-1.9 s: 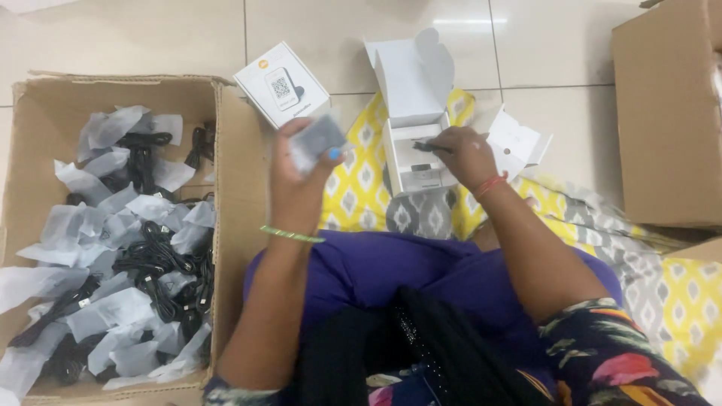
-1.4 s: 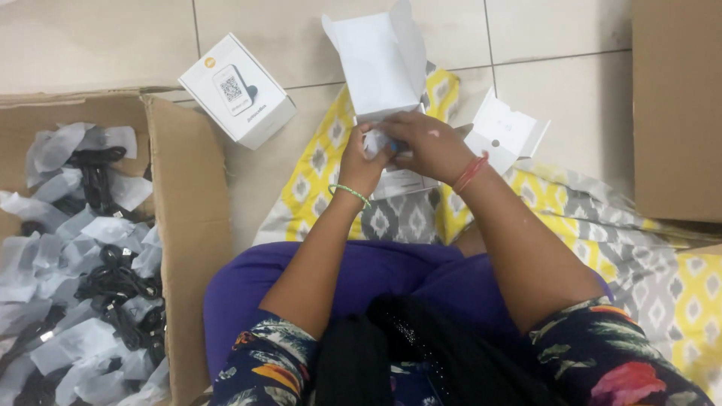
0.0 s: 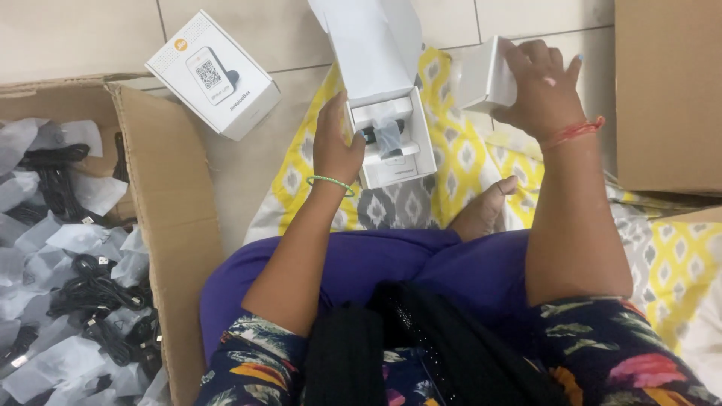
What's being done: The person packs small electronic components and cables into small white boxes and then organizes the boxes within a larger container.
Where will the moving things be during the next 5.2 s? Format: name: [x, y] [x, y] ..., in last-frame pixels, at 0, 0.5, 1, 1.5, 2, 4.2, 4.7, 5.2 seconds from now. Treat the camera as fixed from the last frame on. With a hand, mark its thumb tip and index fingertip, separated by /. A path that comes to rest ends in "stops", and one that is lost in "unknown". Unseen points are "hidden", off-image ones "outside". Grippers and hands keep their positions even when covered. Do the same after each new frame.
white cardboard insert: [487, 76] [384, 122] [389, 125] [388, 126] [384, 119] [382, 119] [389, 125] [391, 129]
left hand: [357, 136]/[341, 90] [374, 159]/[353, 80] [367, 163]/[357, 95] [371, 161]/[350, 97] [369, 158]/[353, 92] [369, 155]/[345, 86] [377, 120]/[322, 74] [352, 122]/[308, 71]
right hand: [491, 120]/[497, 51] [408, 144]/[376, 95] [434, 145]/[397, 92] [429, 147]/[401, 87] [422, 131]/[405, 86] [388, 134]/[367, 102] [428, 26]/[435, 6] [439, 57]/[431, 53]

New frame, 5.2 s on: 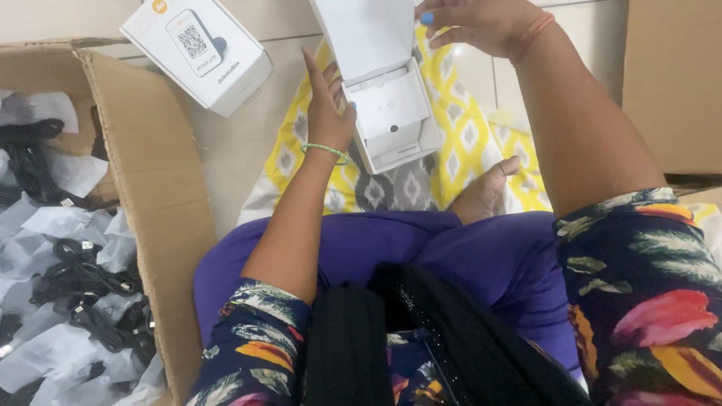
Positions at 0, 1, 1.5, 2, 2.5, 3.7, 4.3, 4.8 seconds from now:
white product box with QR picture: [389, 107] [403, 111] [402, 120] [389, 144] [393, 124] [406, 63] [413, 66] [409, 62]
left hand: [350, 102]/[305, 47] [374, 135]/[359, 64] [359, 140]/[350, 74] [325, 182]/[356, 118] [356, 143]/[333, 106] [340, 67]/[334, 43] [345, 53]/[341, 41] [348, 55]/[345, 48]
right hand: [440, 32]/[432, 27] [419, 104]/[418, 49] [420, 112]/[414, 60] [447, 167]/[390, 100] [414, 137]/[417, 74] [445, 45]/[435, 35] [454, 37]/[446, 43] [450, 43]/[445, 46]

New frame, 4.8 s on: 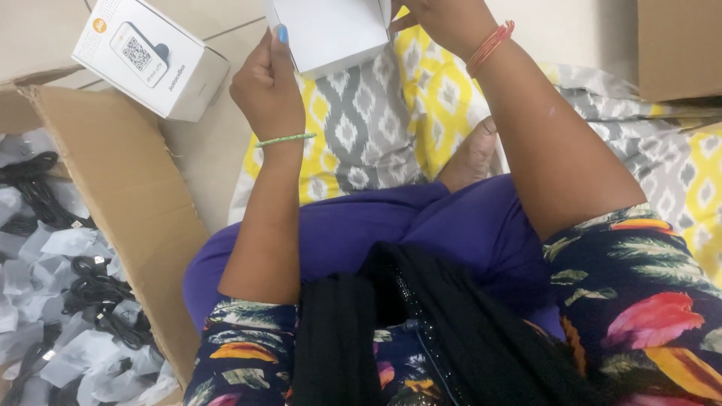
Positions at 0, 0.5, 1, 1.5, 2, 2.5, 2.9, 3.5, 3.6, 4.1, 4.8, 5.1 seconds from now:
white product box with QR picture: [331, 32] [328, 35] [356, 33] outside outside hidden hidden hidden hidden hidden hidden hidden
white product box with QR picture: hidden hidden hidden hidden outside outside outside outside outside [213, 136] [249, 84] [238, 81]
left hand: [281, 35]/[282, 29] [287, 48]/[272, 22] [316, 40]/[299, 25] [709, 211]/outside [279, 247]/[240, 219] outside outside outside outside [189, 153]/[162, 129] [248, 131]/[243, 131] [245, 127]/[237, 120]
right hand: [400, 3]/[397, 7] [385, 32]/[394, 10] [366, 28]/outside [707, 246]/outside [592, 216]/[638, 186] outside outside outside outside [286, 136]/[284, 109] [274, 99]/[303, 50] [270, 157]/[256, 86]

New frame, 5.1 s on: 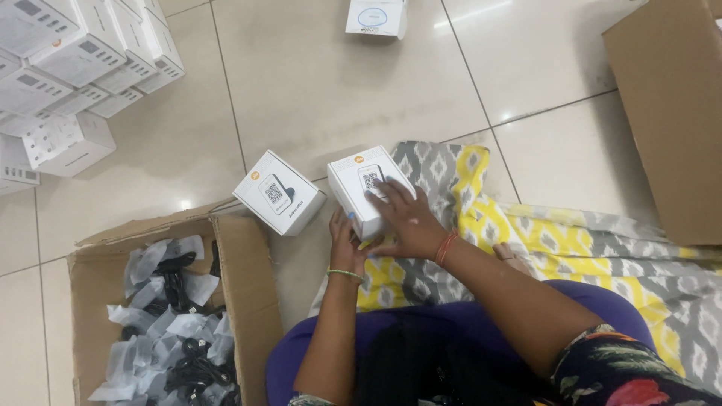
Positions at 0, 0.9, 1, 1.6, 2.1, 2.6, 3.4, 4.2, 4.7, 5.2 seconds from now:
white product box with QR picture: [370, 189] [374, 203] [376, 203] [381, 202] [393, 212] [394, 216] [384, 214] [382, 201] [377, 194] [385, 196]
white cardboard insert: hidden hidden hidden hidden hidden [397, 228] [388, 212] [385, 194] [374, 184] [407, 188]
left hand: [353, 217]/[342, 210] [342, 216]/[356, 213] [340, 216]/[355, 210] [373, 232]/[349, 197] [380, 230]/[354, 197] [382, 238]/[347, 203] [367, 202]/[346, 185] [356, 192]/[341, 179] [351, 176]/[328, 168] [355, 237]/[317, 198]
right hand: [374, 242]/[371, 189] [381, 240]/[352, 209] [385, 244]/[357, 209] [401, 230]/[377, 229] [390, 229]/[369, 226] [402, 206]/[376, 184] [411, 240]/[384, 231] [371, 241]/[371, 230] [380, 246]/[369, 230] [398, 240]/[382, 221]

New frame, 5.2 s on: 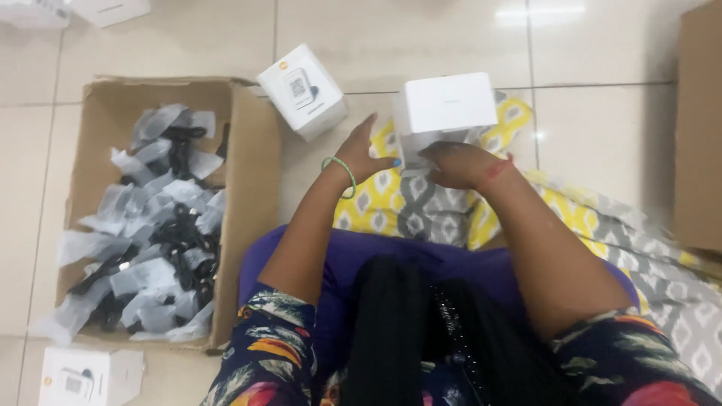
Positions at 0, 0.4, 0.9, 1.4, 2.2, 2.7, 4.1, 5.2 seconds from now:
white product box with QR picture: [442, 122] [475, 134] [475, 134] [475, 134] [475, 134] [475, 134] [483, 114] [483, 113]
plastic-wrapped adapter: [204, 164] [204, 164] [190, 157] [173, 150] [438, 156] [451, 157] hidden hidden
coiled black cable: [224, 141] [224, 141] [251, 134] [202, 125] [475, 138] hidden hidden hidden
white cardboard insert: [457, 133] [481, 145] [481, 145] [481, 145] hidden hidden hidden [471, 138]
left hand: [393, 159]/[368, 110] [218, 167]/[218, 155] [215, 166]/[213, 149] [173, 151]/[175, 135] [447, 175]/[442, 170] [442, 169]/[438, 156] [444, 156]/[433, 124] [440, 157]/[431, 117]
right hand: [433, 176]/[423, 155] [347, 205]/[341, 203] [233, 155]/[229, 151] [229, 133]/[223, 128] [476, 151]/[464, 144] [465, 175]/[452, 145] [475, 141]/[471, 131] [478, 152]/[477, 125]

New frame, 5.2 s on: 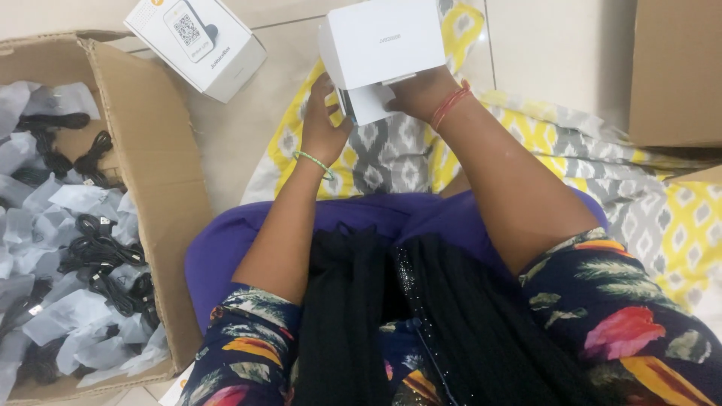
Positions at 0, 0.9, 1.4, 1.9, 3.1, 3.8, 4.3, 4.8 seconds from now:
white product box with QR picture: [381, 62] [377, 64] [372, 63] [369, 66] [369, 79] [369, 78] [372, 73] [372, 73]
left hand: [350, 119]/[328, 73] [349, 121]/[322, 70] [347, 102]/[299, 51] [331, 79]/[302, 30] [369, 154]/[350, 71] [365, 132]/[349, 76] [367, 126]/[347, 72] [365, 118]/[343, 64]
right hand: [390, 106]/[381, 74] [378, 87]/[369, 75] [442, 64]/[469, 36] [413, 54]/[421, 25] [422, 98]/[383, 40] [409, 108]/[394, 48] [394, 84]/[397, 44] [396, 80]/[398, 36]

